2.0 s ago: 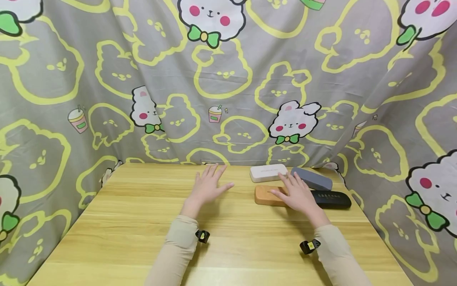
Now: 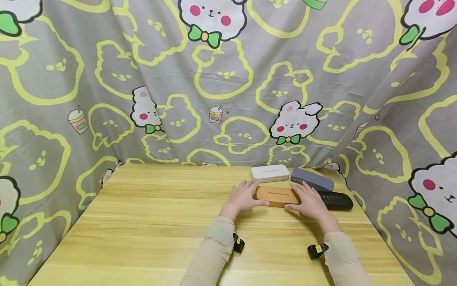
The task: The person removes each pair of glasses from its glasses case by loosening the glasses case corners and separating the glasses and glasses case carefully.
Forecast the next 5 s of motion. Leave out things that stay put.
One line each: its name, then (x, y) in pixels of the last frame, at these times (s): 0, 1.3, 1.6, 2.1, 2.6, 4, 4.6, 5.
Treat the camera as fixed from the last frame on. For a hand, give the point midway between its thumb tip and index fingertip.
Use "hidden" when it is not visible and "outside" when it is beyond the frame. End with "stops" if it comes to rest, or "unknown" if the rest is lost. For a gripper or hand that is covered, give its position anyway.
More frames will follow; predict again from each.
orange glasses case: (277, 196) (278, 196) (278, 196) (276, 195) (273, 194) (256, 194) (245, 194) (237, 194)
left hand: (265, 192) (265, 196) (265, 194) (263, 193) (259, 194) (242, 194) (231, 193) (223, 195)
right hand: (290, 197) (289, 199) (290, 197) (288, 196) (285, 196) (267, 195) (257, 194) (249, 195)

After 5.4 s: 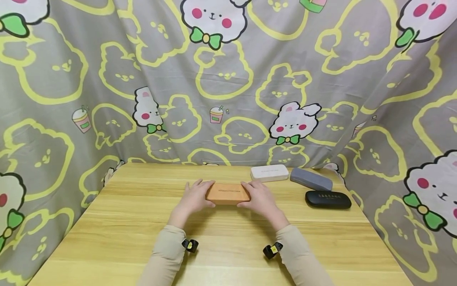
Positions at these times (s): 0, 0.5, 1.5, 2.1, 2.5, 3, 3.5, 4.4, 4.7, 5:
orange glasses case: (228, 194) (216, 195) (196, 197) (190, 198) (188, 196) stops
left hand: (215, 194) (203, 195) (183, 198) (178, 198) unknown
right hand: (240, 195) (228, 196) (208, 198) (202, 198) (200, 197) (199, 196) stops

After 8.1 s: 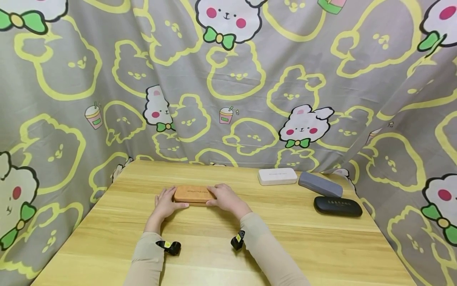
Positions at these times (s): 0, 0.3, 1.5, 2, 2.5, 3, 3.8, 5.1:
right hand: (206, 196) (206, 196) (206, 193) (206, 191) (206, 190) stops

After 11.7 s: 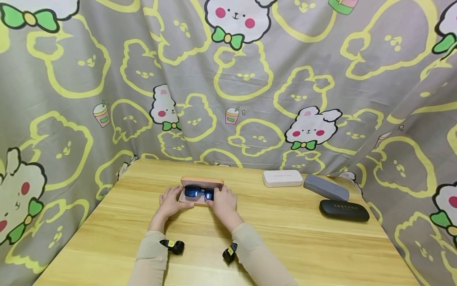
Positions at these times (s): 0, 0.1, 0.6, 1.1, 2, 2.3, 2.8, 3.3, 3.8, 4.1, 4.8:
blue-lens sunglasses: (202, 192) (202, 192) (202, 193) (202, 194) (204, 196) (205, 195) (206, 194) (207, 194) (209, 195) (210, 196) (212, 199)
right hand: (211, 198) (211, 198) (211, 198) (211, 198) (214, 200) (214, 199) (215, 197) (216, 197) (217, 197) (219, 198) (221, 201)

